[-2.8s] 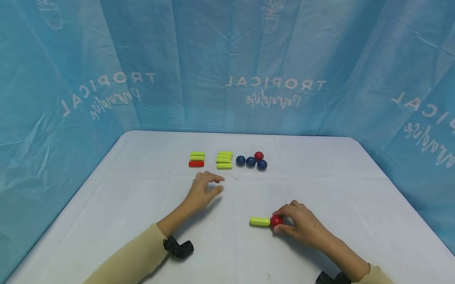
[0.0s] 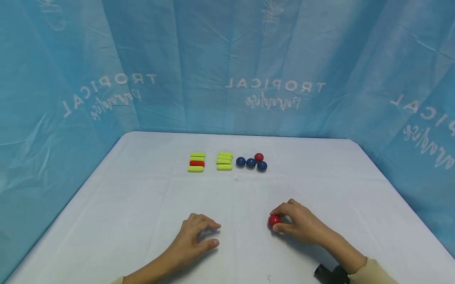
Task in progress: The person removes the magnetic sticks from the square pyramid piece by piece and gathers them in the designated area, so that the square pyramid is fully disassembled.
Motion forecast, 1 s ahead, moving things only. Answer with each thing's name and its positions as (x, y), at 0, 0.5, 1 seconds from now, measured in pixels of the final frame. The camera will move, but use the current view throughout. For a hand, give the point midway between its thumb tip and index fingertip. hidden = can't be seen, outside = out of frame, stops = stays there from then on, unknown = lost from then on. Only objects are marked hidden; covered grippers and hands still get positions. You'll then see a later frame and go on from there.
red magnetic ball: (274, 221) (275, 172) (271, 161)
left hand: (215, 233) (219, 246) (219, 247)
right hand: (266, 220) (269, 170) (266, 160)

